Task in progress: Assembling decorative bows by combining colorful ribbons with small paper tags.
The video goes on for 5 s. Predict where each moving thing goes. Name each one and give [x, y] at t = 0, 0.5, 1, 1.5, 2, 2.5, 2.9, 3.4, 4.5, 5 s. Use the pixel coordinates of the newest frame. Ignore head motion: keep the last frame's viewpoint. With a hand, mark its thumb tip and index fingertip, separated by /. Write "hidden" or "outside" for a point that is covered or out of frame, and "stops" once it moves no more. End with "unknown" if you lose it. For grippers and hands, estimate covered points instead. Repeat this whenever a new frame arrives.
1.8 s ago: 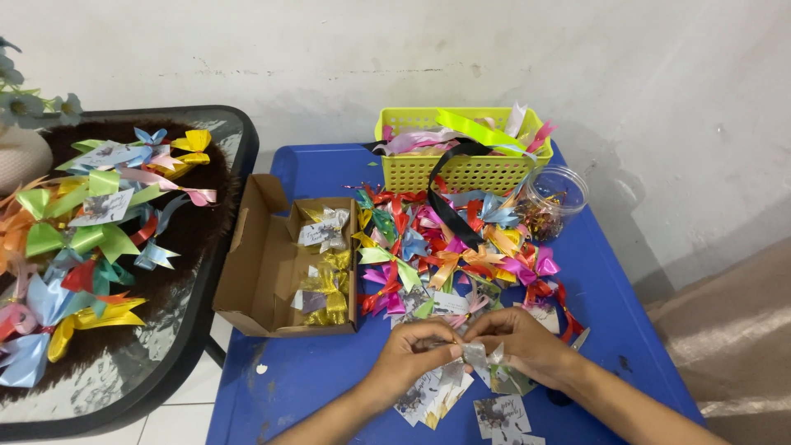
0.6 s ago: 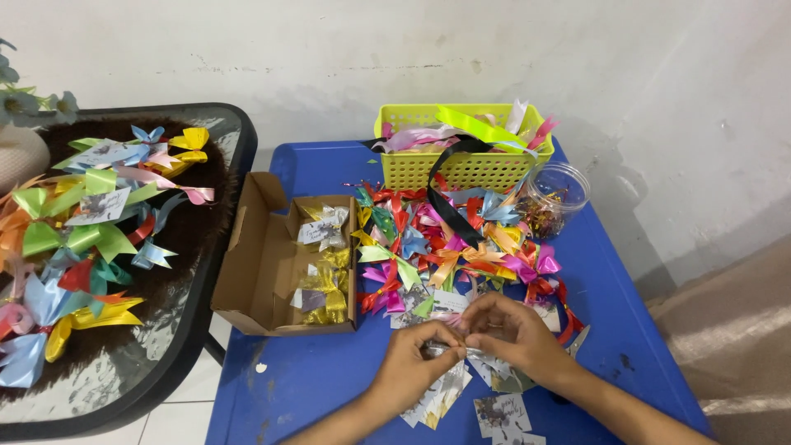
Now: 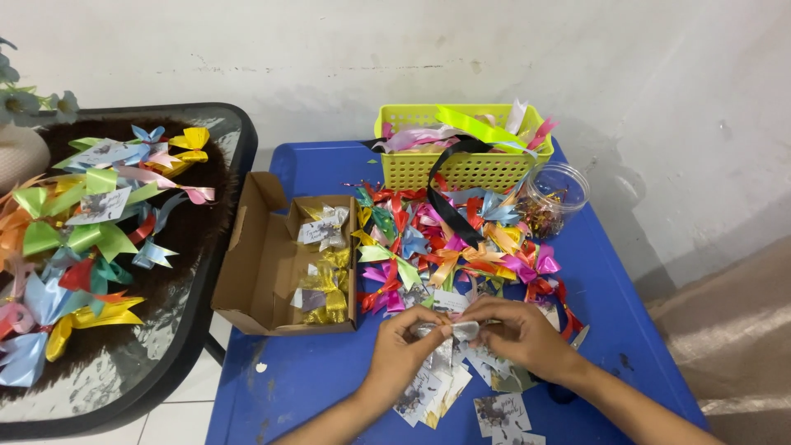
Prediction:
left hand: [451, 329]/[448, 325] [447, 327]/[446, 320] [451, 332]/[451, 329] [456, 333]/[454, 331] [459, 335]/[458, 330] [457, 331]/[456, 329] [459, 333]/[459, 315] [454, 328]/[451, 316] [453, 334]/[445, 334] [466, 341]/[459, 335]
right hand: [480, 335]/[453, 320] [465, 334]/[465, 337] [462, 351]/[454, 313] [458, 341]/[455, 333] [456, 342]/[454, 343] [457, 341]/[456, 333] [461, 338]/[458, 323] [465, 334]/[466, 315] [462, 343]/[461, 327] [468, 336]/[466, 322]

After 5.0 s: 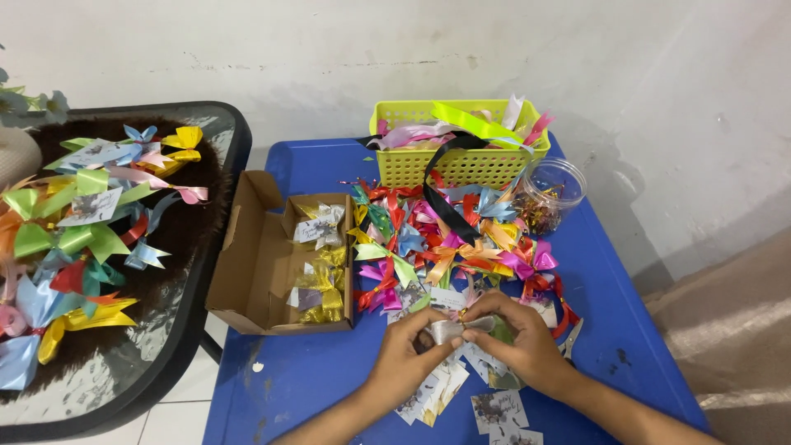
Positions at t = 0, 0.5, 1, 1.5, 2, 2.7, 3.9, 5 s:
left hand: [463, 339]/[456, 333] [459, 334]/[460, 327] [454, 328]/[457, 334] [452, 328]/[456, 336] [452, 327]/[452, 327] [461, 336]/[462, 331] [459, 335]/[460, 333] [460, 342]/[457, 344]
right hand: [466, 333]/[464, 320] [459, 339]/[460, 324] [458, 339]/[458, 326] [458, 340]/[452, 319] [457, 342]/[455, 330] [456, 342]/[456, 328] [466, 333]/[453, 335] [458, 345]/[459, 329]

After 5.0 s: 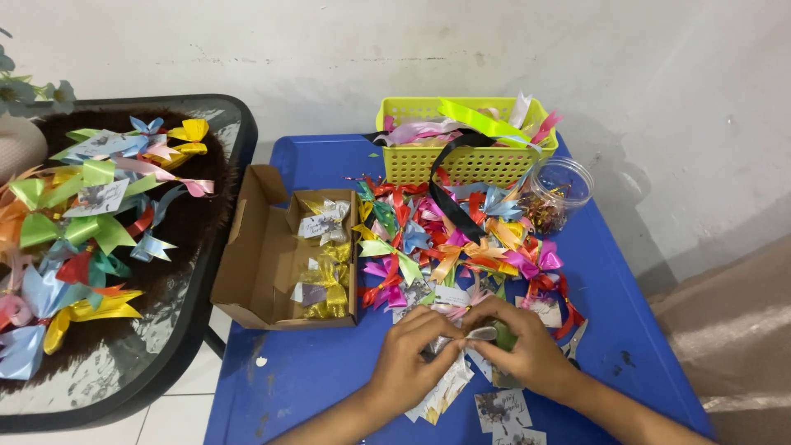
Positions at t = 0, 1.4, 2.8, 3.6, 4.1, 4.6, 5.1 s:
silver ribbon bow: [461, 339] [460, 340] [425, 315] [433, 321] [456, 326] [458, 337] [456, 344]
small printed paper tag: [502, 409] [502, 409] [506, 413] [478, 362] [496, 306] [494, 305] [485, 315]
left hand: [466, 340]/[462, 342] [469, 341]/[464, 338] [443, 313]/[440, 308] [442, 316]/[450, 307] [456, 326]/[458, 320] [462, 339]/[466, 332] [470, 348]/[461, 337]
right hand: [463, 343]/[464, 327] [463, 345]/[461, 316] [488, 426]/[489, 405] [477, 350]/[462, 338] [504, 312]/[482, 282] [511, 310]/[492, 315] [492, 319]/[487, 315]

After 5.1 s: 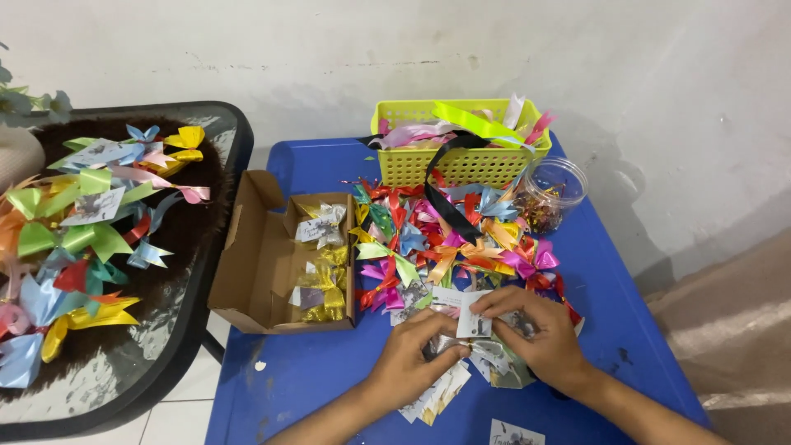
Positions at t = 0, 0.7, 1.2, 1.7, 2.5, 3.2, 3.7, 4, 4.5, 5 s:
silver ribbon bow: [455, 345] [455, 340] [455, 340] [455, 343] [455, 330] [453, 332] [451, 332] [455, 327] stops
small printed paper tag: [482, 315] [474, 313] [471, 313] [466, 313] [456, 310] [454, 322] [450, 345] [453, 347] [459, 351] [460, 353]
left hand: [468, 348]/[460, 337] [467, 346]/[454, 305] [464, 345]/[457, 311] [465, 346]/[460, 318] [456, 329]/[455, 321] [458, 332]/[461, 316] [459, 332]/[440, 329] [457, 331]/[439, 324] [458, 333]/[455, 318] [458, 333]/[451, 330]
right hand: [490, 319]/[484, 315] [486, 317]/[479, 317] [483, 318]/[478, 316] [484, 320]/[480, 317] [479, 328]/[459, 318] [475, 326]/[460, 319] [466, 341]/[455, 317] [472, 336]/[463, 320] [464, 339]/[457, 320] [465, 336]/[459, 323]

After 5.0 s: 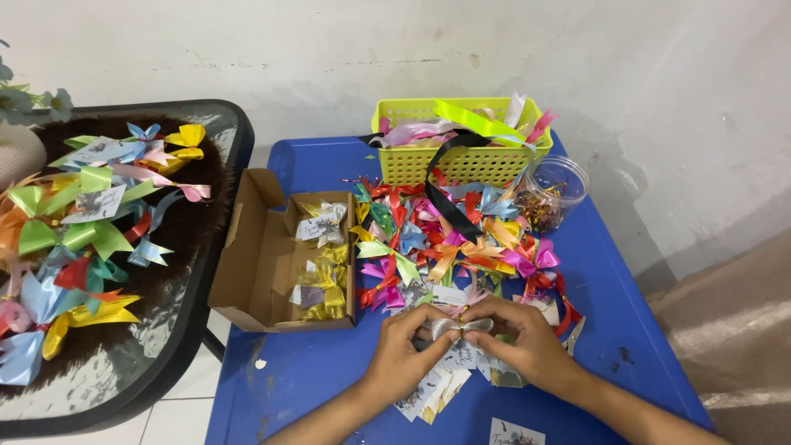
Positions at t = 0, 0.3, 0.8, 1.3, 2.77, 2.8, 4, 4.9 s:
silver ribbon bow: [460, 328] [460, 328] [453, 331] [460, 338] [462, 324] [463, 324] [457, 323] [417, 298]
small printed paper tag: [460, 352] [460, 354] [457, 357] [459, 361] [457, 338] [457, 338] [446, 318] [417, 313]
left hand: [458, 332]/[452, 329] [457, 330]/[449, 333] [460, 331]/[450, 334] [462, 339]/[457, 337] [441, 319]/[450, 312] [440, 320]/[452, 311] [456, 328]/[449, 307] [416, 298]/[406, 283]
right hand: [466, 335]/[459, 322] [466, 336]/[458, 321] [467, 339]/[452, 328] [462, 343]/[457, 337] [472, 324]/[465, 310] [472, 323]/[465, 309] [468, 332]/[462, 326] [480, 321]/[463, 313]

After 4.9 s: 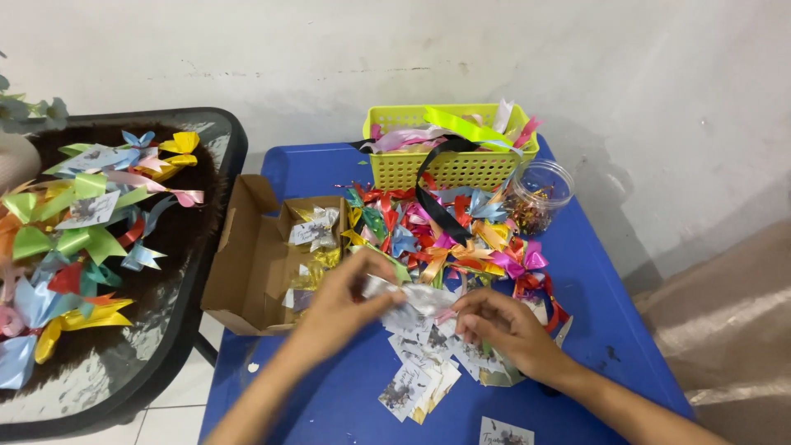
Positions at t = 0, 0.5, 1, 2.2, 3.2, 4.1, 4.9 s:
silver ribbon bow: [405, 298] [322, 229] [320, 226] [334, 218] stops
small printed paper tag: [405, 313] hidden hidden [315, 232] stops
left hand: [405, 298]/[395, 284] [286, 243]/[322, 241] [305, 241]/[314, 221] [341, 280]/[321, 261] [310, 231]/[309, 231] [328, 233]/[332, 225] [352, 273]/[394, 248]
right hand: [467, 321]/[451, 313] [461, 329]/[448, 329] [461, 331]/[446, 332] [456, 330]/[444, 332] stops

